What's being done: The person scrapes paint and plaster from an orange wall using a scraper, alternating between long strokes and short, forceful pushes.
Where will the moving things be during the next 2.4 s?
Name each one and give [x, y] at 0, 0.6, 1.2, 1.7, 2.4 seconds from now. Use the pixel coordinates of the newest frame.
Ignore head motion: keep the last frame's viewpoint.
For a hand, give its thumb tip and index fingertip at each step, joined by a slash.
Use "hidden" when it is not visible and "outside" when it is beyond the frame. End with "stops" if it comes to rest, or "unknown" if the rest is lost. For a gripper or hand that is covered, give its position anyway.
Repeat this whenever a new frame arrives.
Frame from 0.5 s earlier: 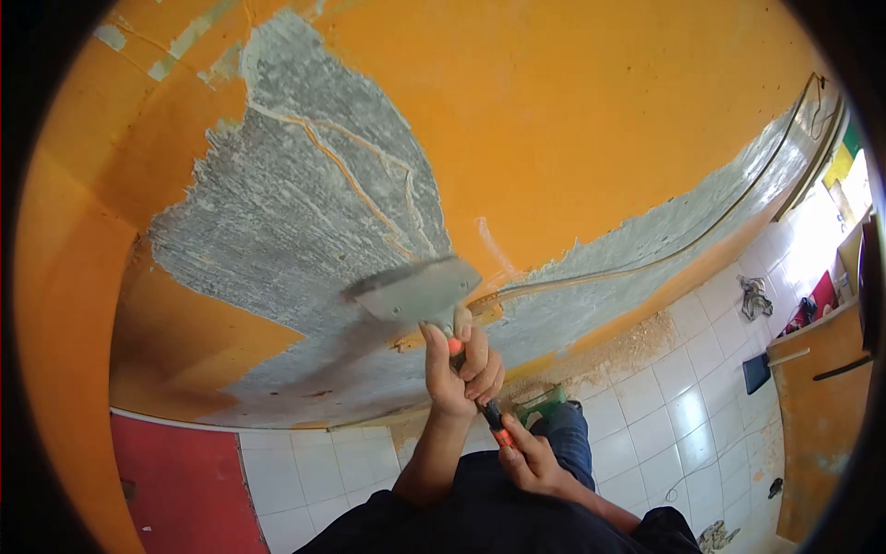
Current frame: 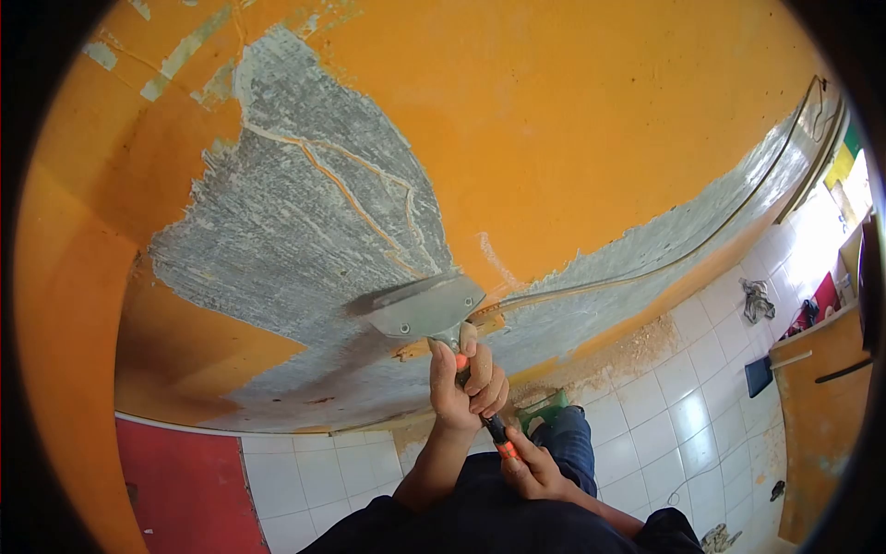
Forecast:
wide metal scraper with black and orange handle: [453, 345] [443, 335] [444, 334] [444, 326] [436, 312]
left hand: [426, 337]/[468, 350] [418, 337]/[463, 347] [416, 335]/[462, 341] [413, 329]/[464, 333] [398, 315]/[455, 321]
right hand: [506, 464]/[505, 425] [512, 469]/[510, 428] [518, 476]/[517, 429] [526, 484]/[520, 436] [526, 488]/[521, 436]

